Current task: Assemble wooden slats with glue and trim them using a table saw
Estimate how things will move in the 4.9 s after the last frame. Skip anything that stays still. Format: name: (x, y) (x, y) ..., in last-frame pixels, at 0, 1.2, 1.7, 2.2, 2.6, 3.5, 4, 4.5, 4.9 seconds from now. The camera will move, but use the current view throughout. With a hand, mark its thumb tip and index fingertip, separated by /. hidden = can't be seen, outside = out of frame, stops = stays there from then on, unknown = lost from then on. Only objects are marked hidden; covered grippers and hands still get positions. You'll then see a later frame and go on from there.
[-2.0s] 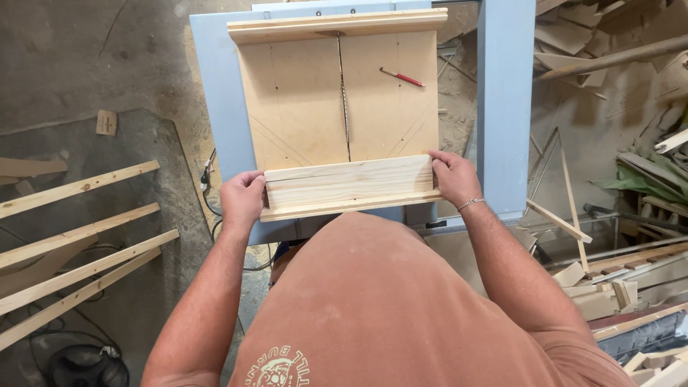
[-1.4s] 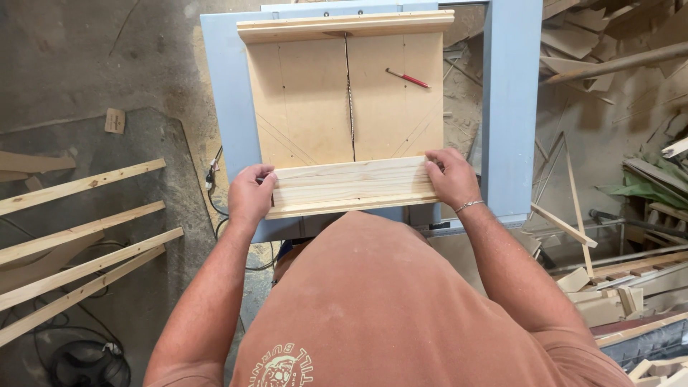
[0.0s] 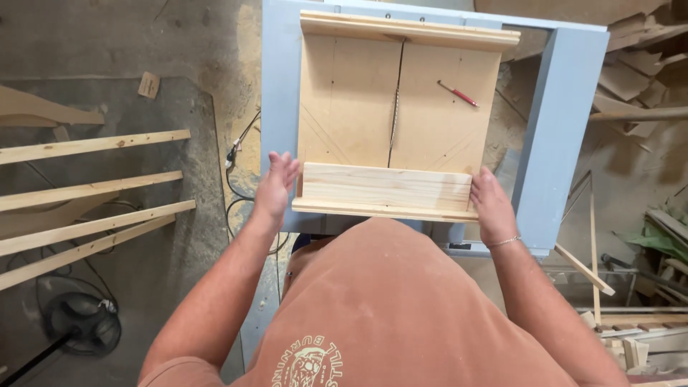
red pencil: (459, 94) (459, 94) (459, 94) (459, 94) (459, 94) (459, 94) (459, 94) (456, 89) (485, 41)
left hand: (267, 154)/(287, 155) (296, 160)/(295, 165) (357, 220)/(365, 167) (351, 211)/(367, 167) (355, 212)/(370, 164) (354, 209)/(371, 164) (355, 210)/(369, 165) (355, 208)/(368, 166) (354, 215)/(367, 170)
right hand: (488, 178)/(485, 168) (479, 178)/(479, 173) (423, 227)/(434, 171) (441, 210)/(467, 166) (462, 189)/(471, 182) (466, 191)/(470, 191) (464, 191)/(468, 191) (456, 97)/(455, 86) (494, 56)/(493, 50)

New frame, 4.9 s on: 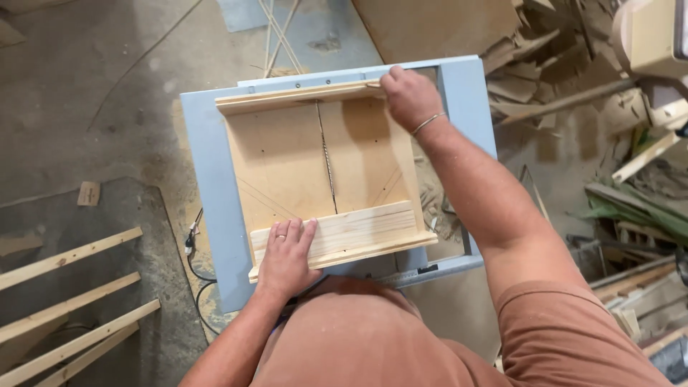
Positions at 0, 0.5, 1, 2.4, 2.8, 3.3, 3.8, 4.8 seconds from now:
single pine slat: (330, 220) (336, 222) (338, 227) (315, 218) (254, 190) (232, 195) (260, 193) (261, 196)
left hand: (313, 270)/(313, 223) (318, 269)/(318, 224) (318, 268)/(316, 224) (241, 234)/(222, 230) (177, 206)/(148, 210) (300, 181)/(305, 166) (324, 179)/(321, 165) (305, 173)/(306, 164)
right hand: (394, 97)/(391, 92) (394, 86)/(388, 80) (365, 250)/(364, 237) (379, 207)/(384, 209) (321, 191)/(325, 178) (366, 316)/(362, 314) (332, 297)/(328, 298) (308, 202)/(306, 198)

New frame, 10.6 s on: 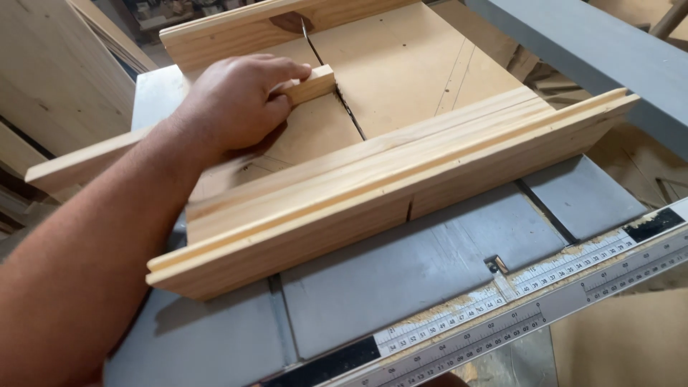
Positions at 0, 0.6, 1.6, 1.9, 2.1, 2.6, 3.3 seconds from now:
wooden crosscut sled: (349, 118) (349, 118) (349, 118) (349, 118) (349, 118) (349, 118) (354, 104)
single pine slat: (183, 129) (136, 120) (367, 122) (378, 146) (381, 146) (382, 136) (375, 131)
bundle of pine slats: (371, 159) (371, 159) (371, 159) (399, 175) (402, 176) (404, 166) (396, 164)
left hand: (279, 99)/(308, 73) (195, 126)/(176, 109) (260, 168)/(251, 165) (230, 194)/(230, 204) (229, 203)/(227, 209) (230, 196)/(222, 194) (363, 214)/(354, 125)

